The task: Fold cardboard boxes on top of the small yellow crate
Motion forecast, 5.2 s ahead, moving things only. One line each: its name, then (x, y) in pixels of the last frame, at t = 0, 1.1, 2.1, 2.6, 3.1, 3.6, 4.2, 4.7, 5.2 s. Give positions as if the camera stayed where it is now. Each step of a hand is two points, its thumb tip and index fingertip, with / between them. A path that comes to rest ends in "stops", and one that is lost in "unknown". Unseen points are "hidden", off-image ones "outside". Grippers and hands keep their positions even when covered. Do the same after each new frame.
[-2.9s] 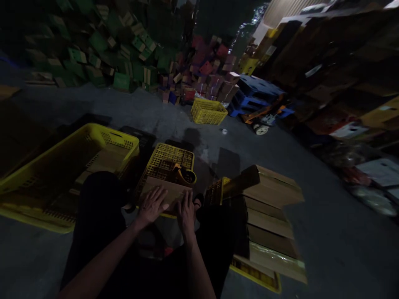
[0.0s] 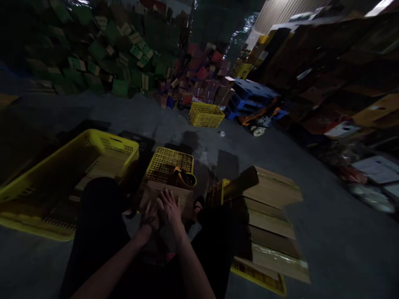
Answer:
brown cardboard box: (167, 200) (168, 202) (168, 200) (169, 196) (166, 193) (182, 199) stops
right hand: (158, 201)/(159, 192) (183, 211)/(190, 203) (186, 205)/(191, 196) (186, 201)/(193, 196) (184, 200)/(181, 195) (202, 207)/(197, 195) (198, 199)/(195, 189) (197, 197)/(195, 187) (195, 197)/(196, 188)

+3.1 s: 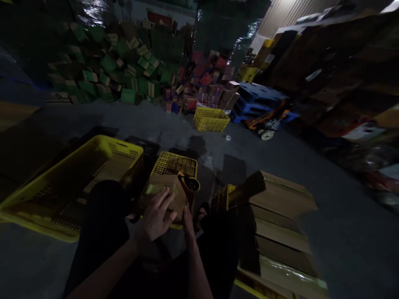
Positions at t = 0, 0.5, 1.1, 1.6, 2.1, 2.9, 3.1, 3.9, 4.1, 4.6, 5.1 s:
brown cardboard box: (167, 198) (183, 203) stops
left hand: (174, 211)/(175, 193) (203, 229)/(201, 208) (203, 230)/(200, 209) (188, 218)/(187, 196) (190, 209)/(188, 189) (176, 221)/(176, 200) (175, 220)/(177, 201) (170, 224)/(179, 211) (171, 218)/(175, 203) (168, 216)/(173, 201) (169, 213)/(174, 200)
right hand: (186, 205)/(184, 200) (203, 213)/(199, 200) (199, 204)/(196, 194) (198, 202)/(197, 192) (196, 202)/(198, 193) (187, 204)/(185, 194) (179, 202)/(175, 195) (170, 205)/(167, 193) (177, 215)/(175, 199) (175, 216)/(174, 203) (194, 211)/(194, 199)

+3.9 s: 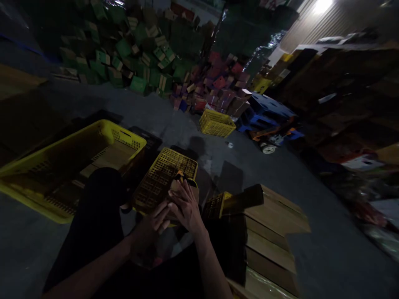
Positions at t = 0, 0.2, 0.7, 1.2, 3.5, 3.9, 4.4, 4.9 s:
brown cardboard box: (183, 201) (183, 201) (183, 202) (182, 202) (163, 201) stops
left hand: (166, 223)/(176, 212) (168, 218)/(174, 203) (165, 215)/(172, 201) (166, 213)/(173, 200) (168, 227)/(180, 209) (163, 212)/(164, 196) (151, 201)/(147, 188) (142, 192)/(144, 184)
right hand: (169, 204)/(167, 192) (175, 216)/(174, 199) (173, 216)/(173, 203) (192, 215)/(193, 202) unknown

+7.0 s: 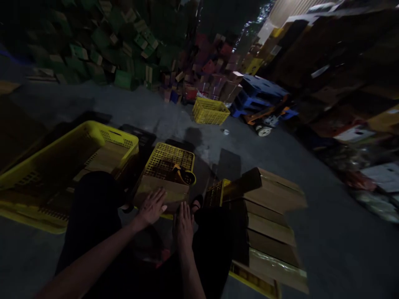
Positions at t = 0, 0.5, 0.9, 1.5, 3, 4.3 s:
left hand: (163, 204)/(166, 193) (153, 208)/(147, 192) (150, 211)/(154, 198) (154, 202)/(156, 193) (150, 193)/(145, 179) (161, 212)/(163, 198)
right hand: (180, 217)/(181, 203) (171, 211)/(178, 201) (157, 211)/(157, 197) (168, 200)/(171, 191) unknown

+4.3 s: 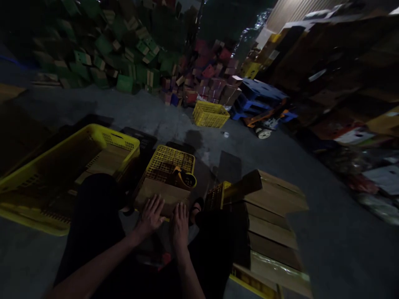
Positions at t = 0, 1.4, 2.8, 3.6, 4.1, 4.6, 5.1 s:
left hand: (161, 215)/(164, 200) (156, 199)/(151, 187) (156, 201)/(155, 191) (155, 212)/(150, 194) (154, 215)/(152, 198) (147, 209)/(144, 196) (135, 205)/(143, 192)
right hand: (174, 216)/(175, 204) (179, 213)/(182, 204) (182, 218)/(182, 204) (177, 213)/(182, 204) (166, 212)/(170, 202) (161, 211)/(162, 200) (144, 199)/(142, 188)

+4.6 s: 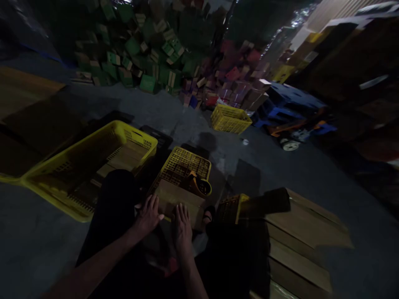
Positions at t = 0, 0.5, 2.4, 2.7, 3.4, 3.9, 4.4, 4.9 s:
left hand: (160, 212)/(158, 198) (149, 207)/(157, 195) (165, 202)/(160, 185) (167, 209)/(159, 184) (168, 206)/(159, 185) (167, 204)/(160, 186) (184, 229)/(184, 208) (193, 234)/(204, 218)
right hand: (174, 218)/(176, 205) (159, 202)/(157, 190) (200, 208)/(201, 203) (199, 215)/(197, 210) (198, 217)/(195, 212) (203, 219)/(198, 213) (200, 218)/(199, 213) unknown

